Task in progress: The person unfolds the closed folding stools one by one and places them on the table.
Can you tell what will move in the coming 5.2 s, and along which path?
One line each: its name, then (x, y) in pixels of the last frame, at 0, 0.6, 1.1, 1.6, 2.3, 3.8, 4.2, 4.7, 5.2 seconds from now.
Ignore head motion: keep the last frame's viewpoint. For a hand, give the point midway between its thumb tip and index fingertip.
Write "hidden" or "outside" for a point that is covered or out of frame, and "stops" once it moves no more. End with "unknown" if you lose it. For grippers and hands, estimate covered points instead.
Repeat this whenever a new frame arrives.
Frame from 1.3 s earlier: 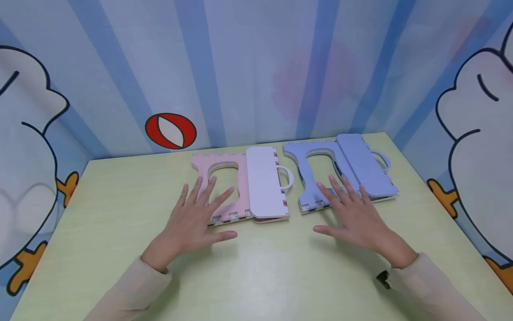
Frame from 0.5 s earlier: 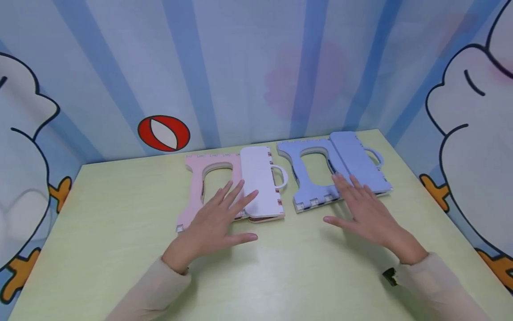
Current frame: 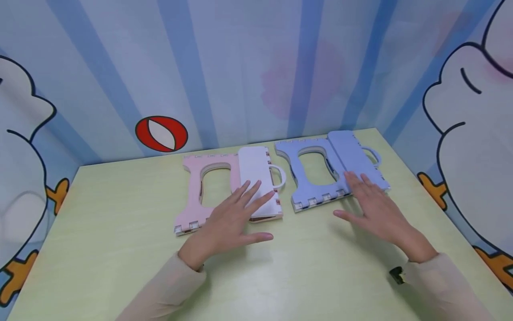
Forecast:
left hand: (271, 210) (294, 211) (308, 210) (308, 205) (305, 205) (311, 207) unknown
right hand: (334, 190) (351, 181) (365, 173) (374, 164) (373, 155) (367, 157) (367, 156) (370, 152) (375, 147)

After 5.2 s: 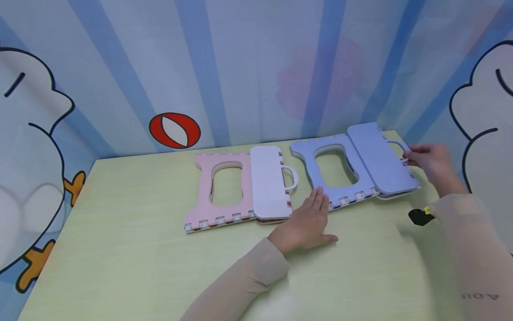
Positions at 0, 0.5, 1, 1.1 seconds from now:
blue folding stool: (354, 165) (356, 160) (358, 154) hidden
right hand: (394, 150) (399, 139) (399, 123) unknown

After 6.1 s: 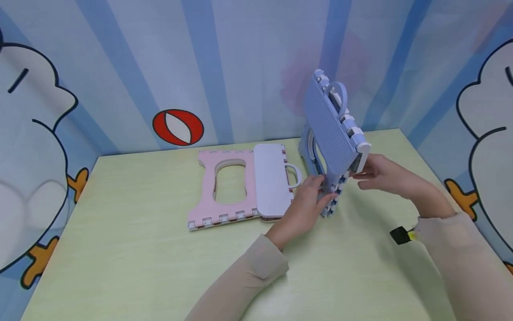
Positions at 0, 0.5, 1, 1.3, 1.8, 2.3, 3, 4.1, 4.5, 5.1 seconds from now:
blue folding stool: (332, 143) (332, 143) (333, 142) (336, 143) (338, 143) (341, 144) (343, 145) (346, 145) (349, 146) (354, 147)
right hand: (341, 168) (330, 175) (331, 172) (336, 173) (343, 172) (348, 173) (355, 174) (363, 174) (368, 174) (376, 175)

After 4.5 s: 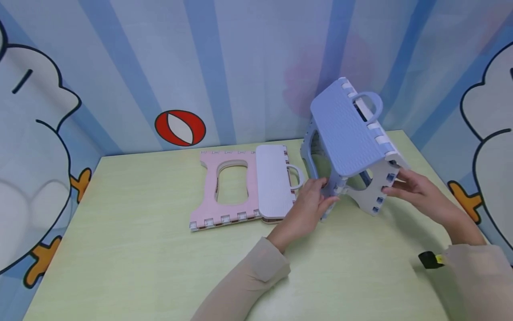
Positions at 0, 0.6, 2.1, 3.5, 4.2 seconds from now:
blue folding stool: (352, 147) (357, 148) (361, 150) stops
right hand: (371, 175) (378, 177) (386, 175) stops

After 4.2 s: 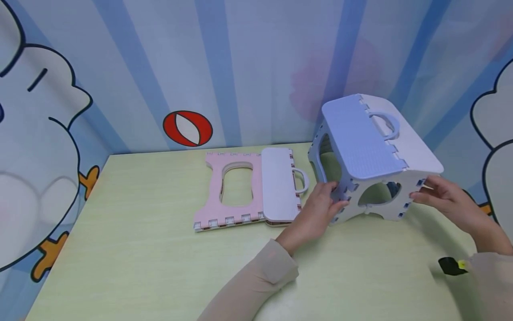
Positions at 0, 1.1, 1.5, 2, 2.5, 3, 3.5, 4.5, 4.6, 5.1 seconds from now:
left hand: (334, 190) (336, 179) (352, 153) (364, 157) (363, 158) (364, 159) (364, 159) (352, 161) (346, 165) (317, 170)
right hand: (395, 181) (402, 177) (421, 144) (392, 144) (391, 145) (391, 146) (391, 144) (381, 154) (372, 161) (337, 179)

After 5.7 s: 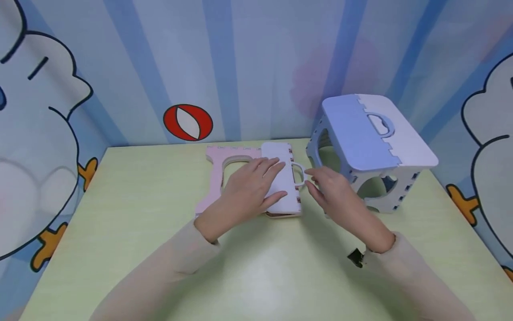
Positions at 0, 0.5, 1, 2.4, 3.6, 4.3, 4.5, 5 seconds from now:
pink folding stool: (255, 180) (255, 180) (255, 180) (257, 181) (255, 175) (248, 166) (246, 163) (243, 157)
left hand: (282, 176) (256, 185) (231, 194) (222, 205) (219, 202) (214, 199) stops
right hand: (302, 177) (297, 175) (297, 175) (298, 171) (296, 159) (291, 143) (288, 138) (279, 127)

